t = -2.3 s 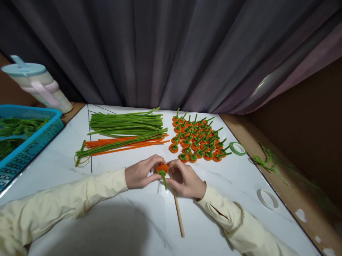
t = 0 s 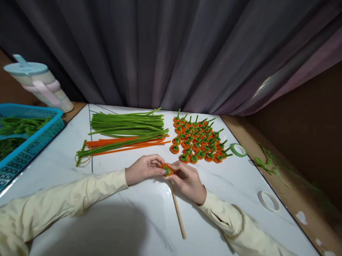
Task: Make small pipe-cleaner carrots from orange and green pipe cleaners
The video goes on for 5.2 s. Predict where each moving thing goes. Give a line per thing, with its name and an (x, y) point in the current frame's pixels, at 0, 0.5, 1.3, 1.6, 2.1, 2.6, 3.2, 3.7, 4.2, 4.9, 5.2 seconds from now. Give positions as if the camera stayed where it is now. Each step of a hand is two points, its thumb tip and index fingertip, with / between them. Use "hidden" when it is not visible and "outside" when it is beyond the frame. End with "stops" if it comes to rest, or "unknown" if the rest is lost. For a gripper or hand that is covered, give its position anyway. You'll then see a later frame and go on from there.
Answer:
left hand: (167, 173)/(165, 167) (167, 171)/(169, 166) (167, 170)/(173, 166) (168, 170)/(172, 165) (168, 169)/(173, 171) (165, 163)/(172, 166) (168, 166)/(175, 164) (167, 168)/(174, 169) (168, 169)/(171, 174) (168, 170)/(169, 176) (168, 172)/(168, 176)
right hand: (166, 175)/(170, 175) (163, 180)/(163, 156) (166, 174)/(164, 158) (166, 174)/(165, 165) (166, 174)/(163, 160) (168, 171)/(167, 161) (168, 171)/(168, 163) stops

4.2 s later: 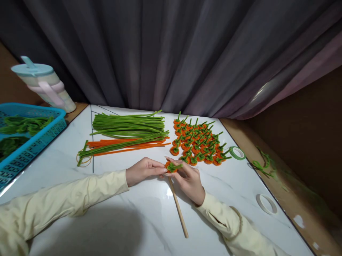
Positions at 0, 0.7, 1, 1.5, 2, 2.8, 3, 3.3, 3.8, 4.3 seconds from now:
left hand: (168, 170)/(171, 175) (168, 171)/(169, 177) (168, 173)/(169, 177) (168, 169)/(170, 174) (166, 163)/(171, 166) (165, 159)/(171, 170) (166, 164)/(169, 168) (166, 164)/(167, 162) (164, 161)/(168, 161) (166, 163)/(170, 161)
right hand: (169, 172)/(169, 166) (167, 174)/(168, 168) (167, 175)/(168, 167) (166, 175)/(168, 160) (171, 171)/(168, 161) (174, 171)/(170, 160) (174, 173)/(171, 161) (172, 175)/(171, 160) (172, 169)/(169, 158) (174, 168)/(172, 162)

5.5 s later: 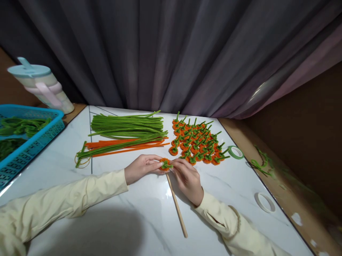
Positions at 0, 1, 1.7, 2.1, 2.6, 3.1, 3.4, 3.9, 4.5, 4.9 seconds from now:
left hand: (165, 164)/(167, 162) (165, 166)/(166, 164) (164, 166)/(166, 164) (165, 166)/(165, 164) (165, 164)/(165, 159) (165, 168)/(165, 163) (165, 167)/(165, 163) (166, 172)/(167, 167) (166, 174)/(167, 168) (165, 171)/(169, 166)
right hand: (174, 168)/(169, 165) (174, 168)/(167, 163) (174, 167)/(168, 162) (174, 170)/(166, 165) (174, 169)/(166, 164) (174, 171)/(166, 168) (174, 171)/(169, 163) (172, 172)/(169, 173) (171, 173)/(166, 173) (162, 177)/(166, 154)

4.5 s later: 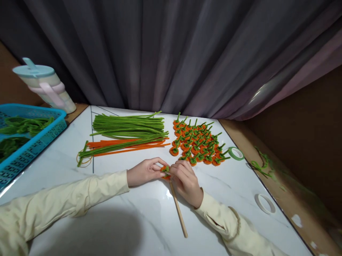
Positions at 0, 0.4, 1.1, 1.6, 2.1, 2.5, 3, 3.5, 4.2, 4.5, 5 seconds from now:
orange pipe-cleaner carrot with green stem: (166, 171) (166, 170) (167, 169) (167, 168) (168, 170) (169, 169) (169, 169) (169, 171) (170, 166) (170, 166) (181, 179)
left hand: (167, 174)/(168, 168) (166, 171)/(169, 166) (168, 171)/(168, 167) (168, 171)/(167, 167) (167, 170)/(172, 168) (166, 166)/(172, 169) (166, 166)/(172, 165) (164, 169)/(170, 160) (167, 164)/(170, 166) (167, 167)/(169, 169) (164, 159)/(169, 162)
right hand: (172, 173)/(167, 173) (163, 177)/(167, 155) (167, 174)/(166, 158) (168, 174)/(165, 162) (166, 176)/(164, 161) (168, 174)/(167, 161) (177, 170)/(171, 156) (178, 176)/(171, 161) (174, 168)/(169, 162) (173, 165)/(170, 161) (184, 174)/(182, 173)

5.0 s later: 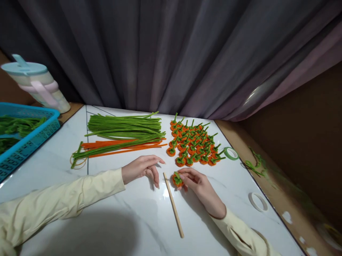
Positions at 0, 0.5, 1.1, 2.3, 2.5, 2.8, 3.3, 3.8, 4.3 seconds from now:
orange pipe-cleaner carrot with green stem: (177, 180) (200, 172) (198, 175) (203, 176) (203, 176) (216, 175) (222, 173) (224, 170) (224, 167)
left hand: (161, 160)/(165, 163) (163, 165)/(166, 166) (178, 168)/(178, 145) (176, 148)/(184, 144) (177, 149)/(184, 143) (173, 151)/(180, 140) (169, 180)/(176, 162) (165, 205)/(174, 187) (167, 204)/(173, 188)
right hand: (181, 174)/(179, 174) (206, 171)/(204, 167) (202, 177)/(201, 173) (208, 179)/(205, 177) (208, 179)/(205, 177) (220, 178)/(218, 177) (225, 174)/(226, 175) (229, 172)/(230, 165) (230, 170)/(229, 171)

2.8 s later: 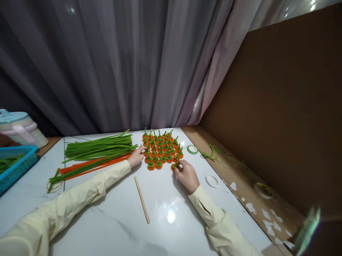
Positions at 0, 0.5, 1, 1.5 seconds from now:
orange pipe-cleaner carrot with green stem: (175, 166) (182, 164) (182, 162) (182, 160)
left hand: (143, 158)/(150, 147) (137, 179)/(143, 164) (134, 199)/(140, 183) (135, 197)/(141, 185)
right hand: (178, 168)/(177, 168) (183, 165)/(184, 165) (185, 163)/(186, 157) (186, 160)/(185, 161)

